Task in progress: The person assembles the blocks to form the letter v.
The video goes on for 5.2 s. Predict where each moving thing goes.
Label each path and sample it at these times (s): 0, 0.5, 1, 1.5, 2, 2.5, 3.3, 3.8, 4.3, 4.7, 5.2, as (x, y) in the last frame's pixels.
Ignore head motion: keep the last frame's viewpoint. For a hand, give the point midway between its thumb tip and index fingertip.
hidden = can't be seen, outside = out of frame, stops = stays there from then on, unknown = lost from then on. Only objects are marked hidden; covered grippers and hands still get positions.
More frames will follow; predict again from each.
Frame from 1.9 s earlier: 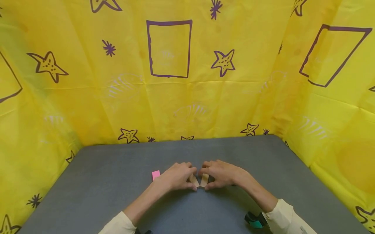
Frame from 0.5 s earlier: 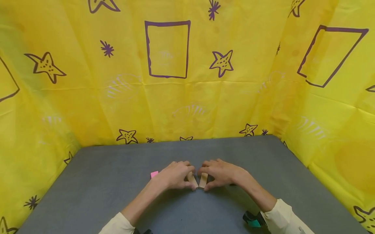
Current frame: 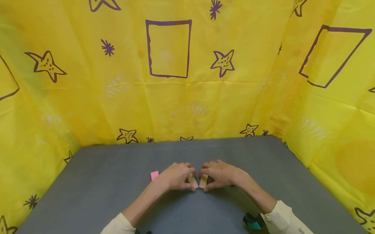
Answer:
yellow block: hidden (218, 179) (218, 179) (218, 179) (218, 179) (218, 179) (219, 177) (218, 166) (210, 160) (208, 163) (207, 165)
left hand: (194, 185) (195, 179) (194, 199) (191, 201) stops
right hand: (200, 187) (200, 178) (204, 162) (209, 167) (213, 174) (214, 180) (215, 182) (215, 170) (207, 163) (205, 166) (206, 167)

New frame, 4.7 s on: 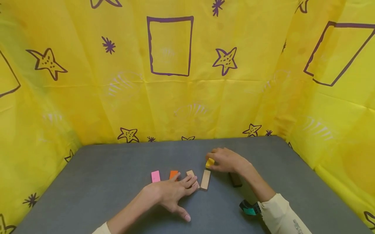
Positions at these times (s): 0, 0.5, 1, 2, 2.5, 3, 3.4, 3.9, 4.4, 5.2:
right hand: (206, 166) (207, 167) (207, 169) (207, 170) (207, 171) (207, 170) (207, 171) (207, 171) (208, 171) (217, 167)

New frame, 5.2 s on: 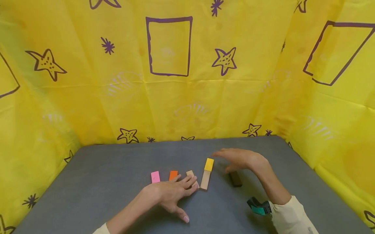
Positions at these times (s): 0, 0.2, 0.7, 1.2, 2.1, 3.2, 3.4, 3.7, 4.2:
dark brown block: (235, 179) (235, 179) (235, 179) (234, 178) (233, 177) (215, 148) (213, 150) (213, 153) (212, 154)
right hand: (217, 167) (225, 169) (233, 181) (234, 183) (234, 181) (211, 153) stops

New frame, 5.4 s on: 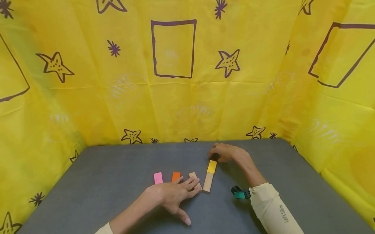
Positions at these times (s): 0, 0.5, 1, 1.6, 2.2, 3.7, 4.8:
right hand: (212, 161) (212, 161) (212, 160) (217, 161) (219, 170) stops

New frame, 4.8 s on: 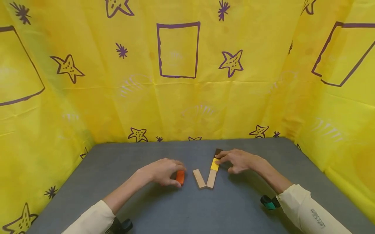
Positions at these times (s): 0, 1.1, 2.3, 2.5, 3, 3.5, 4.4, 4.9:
orange block: (180, 177) (183, 170) (193, 162) stops
left hand: (181, 181) (184, 176) (194, 167) (195, 168) stops

